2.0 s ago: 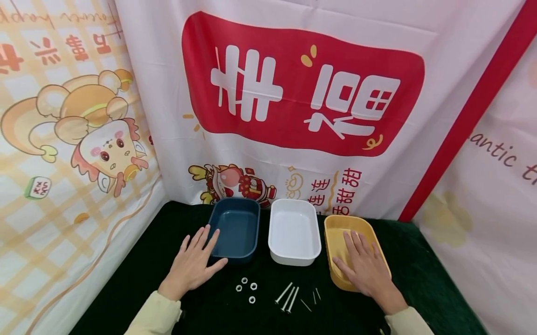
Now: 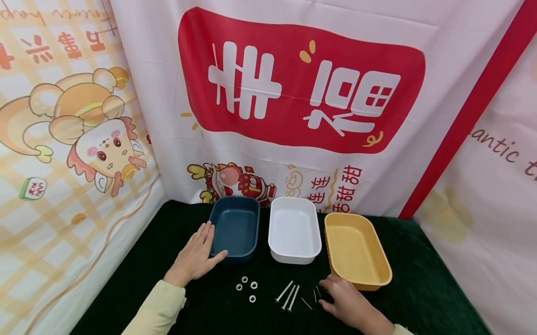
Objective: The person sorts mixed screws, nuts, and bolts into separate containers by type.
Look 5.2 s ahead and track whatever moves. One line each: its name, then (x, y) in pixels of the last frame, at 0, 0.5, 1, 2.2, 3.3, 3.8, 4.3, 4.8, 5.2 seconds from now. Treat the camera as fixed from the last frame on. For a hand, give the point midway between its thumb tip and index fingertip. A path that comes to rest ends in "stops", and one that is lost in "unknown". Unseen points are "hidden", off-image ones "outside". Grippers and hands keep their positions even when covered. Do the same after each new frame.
small thin screw: (319, 291) (319, 291) (319, 291) (308, 273) (272, 227) (247, 226) (240, 245) stops
right hand: (315, 294) (312, 292) (314, 293) (305, 275) (270, 230) (246, 228) (241, 224) (265, 229) (285, 246)

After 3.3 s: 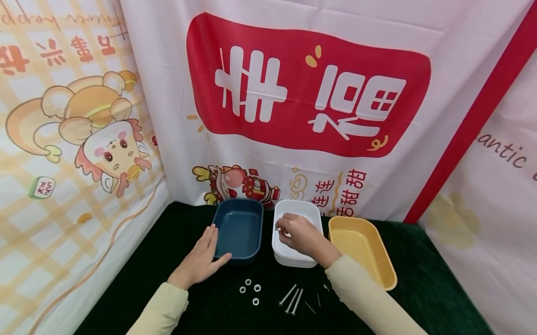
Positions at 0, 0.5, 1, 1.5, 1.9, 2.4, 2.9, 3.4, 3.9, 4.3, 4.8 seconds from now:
small thin screw: (276, 230) (251, 228) (244, 247) stops
right hand: (274, 232) (250, 230) (245, 226) (269, 231) (289, 249) (307, 276) (314, 295) (315, 305) stops

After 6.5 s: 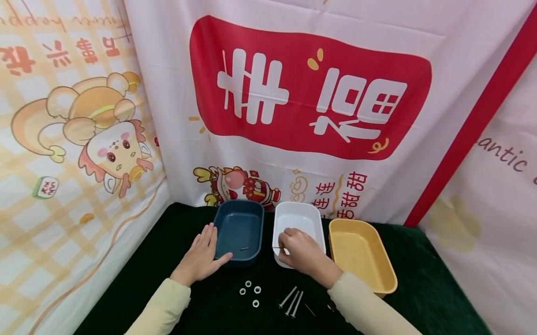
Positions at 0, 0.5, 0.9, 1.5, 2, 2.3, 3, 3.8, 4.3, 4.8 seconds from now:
small thin screw: (277, 248) (256, 233) (252, 231) (245, 247) stops
right hand: (278, 250) (259, 236) (252, 233) (247, 229) (255, 229) (262, 232) (287, 262) (303, 300) (304, 314) (305, 313)

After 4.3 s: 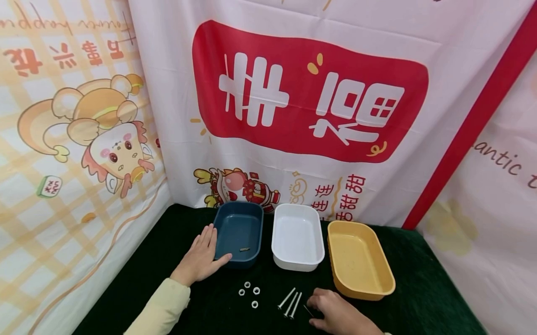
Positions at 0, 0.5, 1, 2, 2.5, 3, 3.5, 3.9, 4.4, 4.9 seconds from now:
small thin screw: (308, 311) (306, 310) (304, 295) (277, 254) (254, 233) (246, 221) (242, 237) stops
right hand: (302, 315) (304, 314) (303, 297) (277, 257) (256, 237) (247, 224) (241, 224) (243, 218) (266, 222) (294, 231)

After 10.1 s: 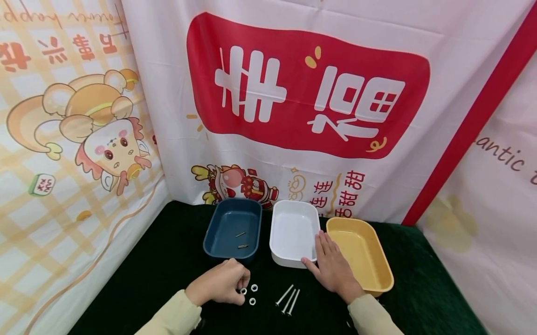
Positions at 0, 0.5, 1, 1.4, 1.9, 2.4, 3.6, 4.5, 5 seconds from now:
silver hex nut: (243, 291) (257, 279) (270, 258) (276, 243) (285, 235) (284, 244) stops
left hand: (238, 294) (251, 282) (264, 260) (272, 246) (281, 237) (280, 234) (253, 270) (241, 286) (243, 284)

